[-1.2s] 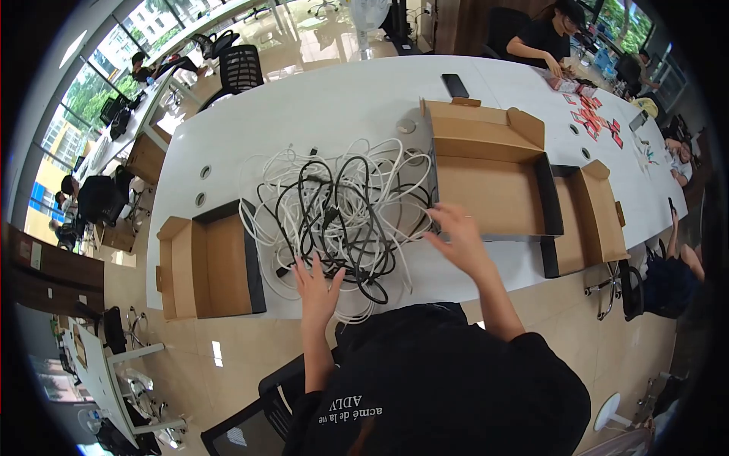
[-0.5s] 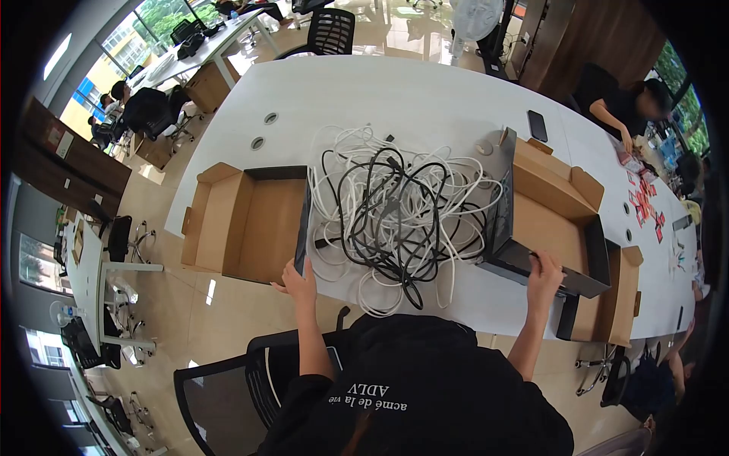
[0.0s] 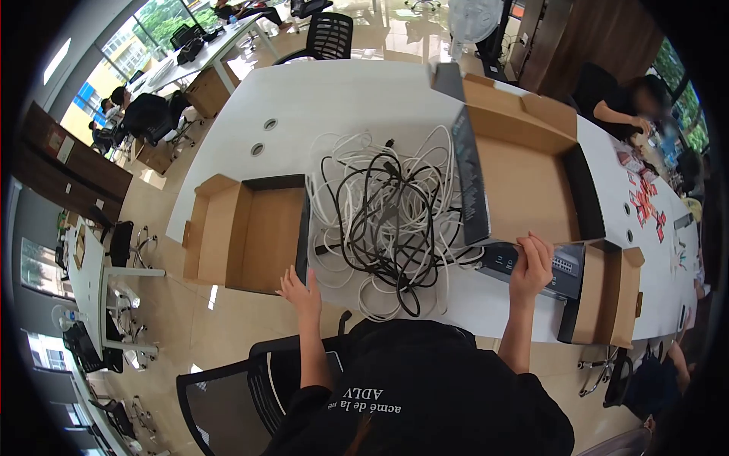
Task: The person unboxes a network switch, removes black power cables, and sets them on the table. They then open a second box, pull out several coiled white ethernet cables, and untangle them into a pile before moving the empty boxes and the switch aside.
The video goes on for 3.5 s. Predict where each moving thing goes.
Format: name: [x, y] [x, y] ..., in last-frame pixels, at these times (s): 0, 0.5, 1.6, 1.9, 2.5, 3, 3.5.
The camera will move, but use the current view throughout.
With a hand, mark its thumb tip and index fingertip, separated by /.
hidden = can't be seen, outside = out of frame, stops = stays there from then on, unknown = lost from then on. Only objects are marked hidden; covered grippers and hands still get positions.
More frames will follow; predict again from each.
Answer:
large open cardboard box: [522, 177] [440, 125] [272, 128] [271, 133] [322, 119] stops
open cardboard box with black sides: [253, 236] [253, 236] [253, 236] [253, 236] [257, 231] [262, 205] [257, 194]
left hand: [314, 270]/[292, 265] [409, 228]/[378, 201] [232, 137]/[214, 147] [311, 142]/[298, 144] [340, 163]/[325, 173] [347, 160]/[338, 156] [333, 168]/[330, 156]
right hand: [522, 244]/[522, 240] [445, 231]/[438, 225] [421, 256]/[423, 253] [418, 256]/[422, 253] [438, 251]/[439, 248] [486, 251]/[499, 237] [495, 282]/[516, 247]

